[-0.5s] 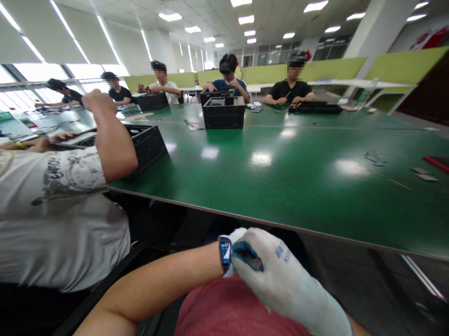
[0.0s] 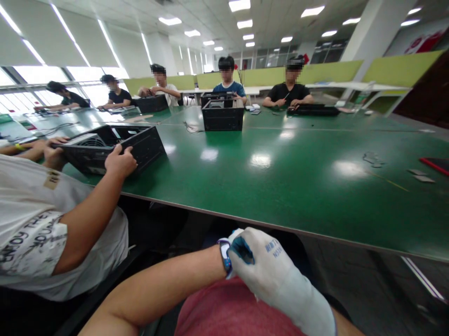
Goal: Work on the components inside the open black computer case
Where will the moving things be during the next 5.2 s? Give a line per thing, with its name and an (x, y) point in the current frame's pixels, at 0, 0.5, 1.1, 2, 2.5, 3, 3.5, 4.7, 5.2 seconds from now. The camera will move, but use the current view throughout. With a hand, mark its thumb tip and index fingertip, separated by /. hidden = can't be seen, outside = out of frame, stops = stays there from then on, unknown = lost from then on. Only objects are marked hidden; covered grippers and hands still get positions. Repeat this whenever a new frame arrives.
black computer case with blue motherboard and wide drive bay: (217, 97) (217, 97) (217, 97) (217, 97) (217, 97) (217, 97) (204, 108) (230, 119) (253, 122)
right hand: (233, 246)/(236, 252) (206, 269)/(210, 270) (240, 233)/(235, 227) (227, 238)/(221, 234) (240, 217)/(239, 219) (247, 147)/(250, 139) (213, 124)/(215, 112) (245, 142)/(251, 138) (264, 166)/(274, 163)

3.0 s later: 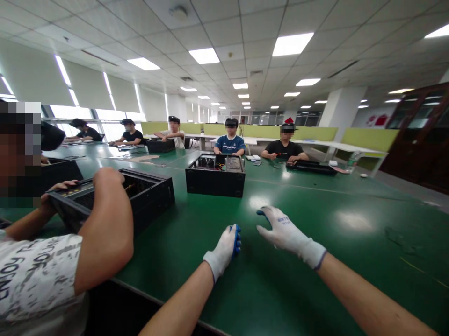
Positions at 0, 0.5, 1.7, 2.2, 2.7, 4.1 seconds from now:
black computer case with blue motherboard and wide drive bay: (215, 175) (214, 173) (242, 205) (266, 230) (285, 246) (288, 261)
small stack of CPU chips: hidden hidden hidden hidden outside (247, 291)
right hand: (258, 225)/(258, 211) (218, 183)/(221, 171) (256, 220)/(260, 212) (286, 273)/(298, 269) (309, 312)/(323, 312) (256, 272)/(255, 252)

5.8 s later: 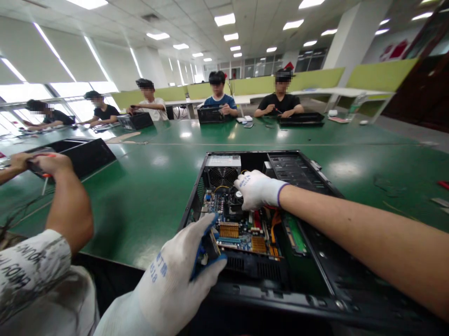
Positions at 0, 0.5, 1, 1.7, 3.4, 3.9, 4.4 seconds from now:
black computer case with blue motherboard and wide drive bay: (263, 226) (263, 226) (263, 226) (263, 226) hidden hidden (94, 189)
black CPU cooler fan: (237, 197) (249, 180) (254, 179) (258, 180) (234, 201) (234, 201) hidden
small stack of CPU chips: (211, 246) (231, 203) hidden hidden hidden hidden hidden
left hand: (217, 254)/(216, 218) (233, 212)/(234, 197) (235, 215)/(239, 202) (235, 213)/(238, 202) (215, 276)/(213, 247) (18, 258)/(52, 234) (56, 227)/(69, 210)
right hand: (243, 205)/(241, 190) (254, 189)/(251, 175) stops

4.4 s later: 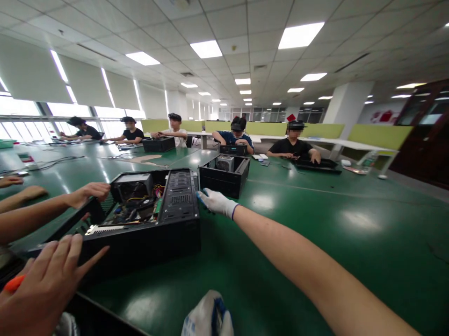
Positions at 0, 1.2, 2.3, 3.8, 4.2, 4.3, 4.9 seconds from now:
black computer case with dark motherboard and purple port: (224, 175) (241, 199) (328, 298) (329, 305) stops
round CPU cooler fan with red label: hidden (237, 192) (237, 192) (308, 255) (298, 243) (297, 242) (306, 250)
small stack of CPU chips: hidden hidden outside outside outside outside (295, 267)
left hand: (88, 264)/(109, 244) (230, 301)/(226, 289) outside outside outside outside (306, 271)/(293, 255)
right hand: (196, 192)/(203, 193) (253, 208)/(260, 203) outside (328, 275)/(323, 270) (316, 256)/(311, 250) (310, 256)/(308, 249) (322, 258)/(319, 253)

